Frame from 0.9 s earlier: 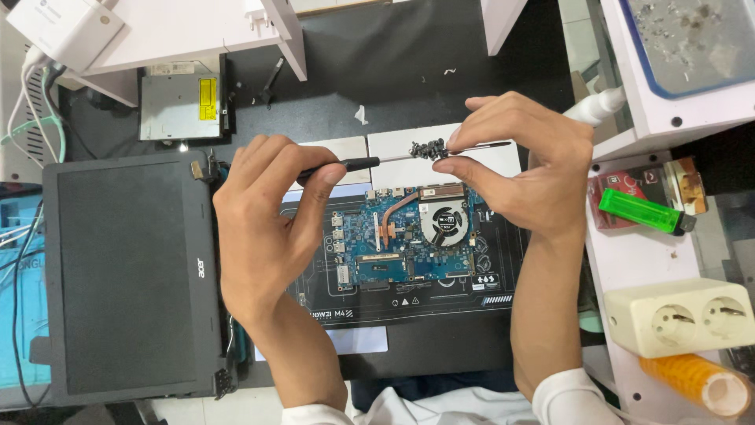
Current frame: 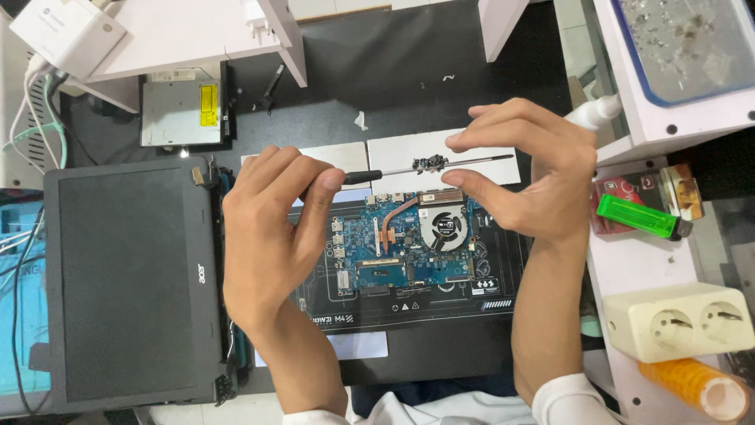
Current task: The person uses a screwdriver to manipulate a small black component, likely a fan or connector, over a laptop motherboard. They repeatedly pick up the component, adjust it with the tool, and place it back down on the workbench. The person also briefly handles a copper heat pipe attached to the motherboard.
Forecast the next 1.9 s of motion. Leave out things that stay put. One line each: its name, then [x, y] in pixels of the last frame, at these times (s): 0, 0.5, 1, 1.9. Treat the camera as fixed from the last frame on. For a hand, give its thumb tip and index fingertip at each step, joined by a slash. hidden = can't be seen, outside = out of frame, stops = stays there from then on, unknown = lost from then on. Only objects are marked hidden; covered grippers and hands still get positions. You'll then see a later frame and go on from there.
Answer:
black-handled screwdriver: [373, 175] [379, 170] [377, 164] [339, 155]
cluster of small black screws: [429, 164] [422, 160] [419, 153] [394, 138]
left hand: [340, 169]/[329, 181] [354, 171]/[341, 177] [354, 169]/[336, 170] [307, 159]/[294, 163]
right hand: [443, 171]/[460, 138] [433, 162]/[435, 149] [432, 152]/[444, 146] [468, 114]/[479, 119]

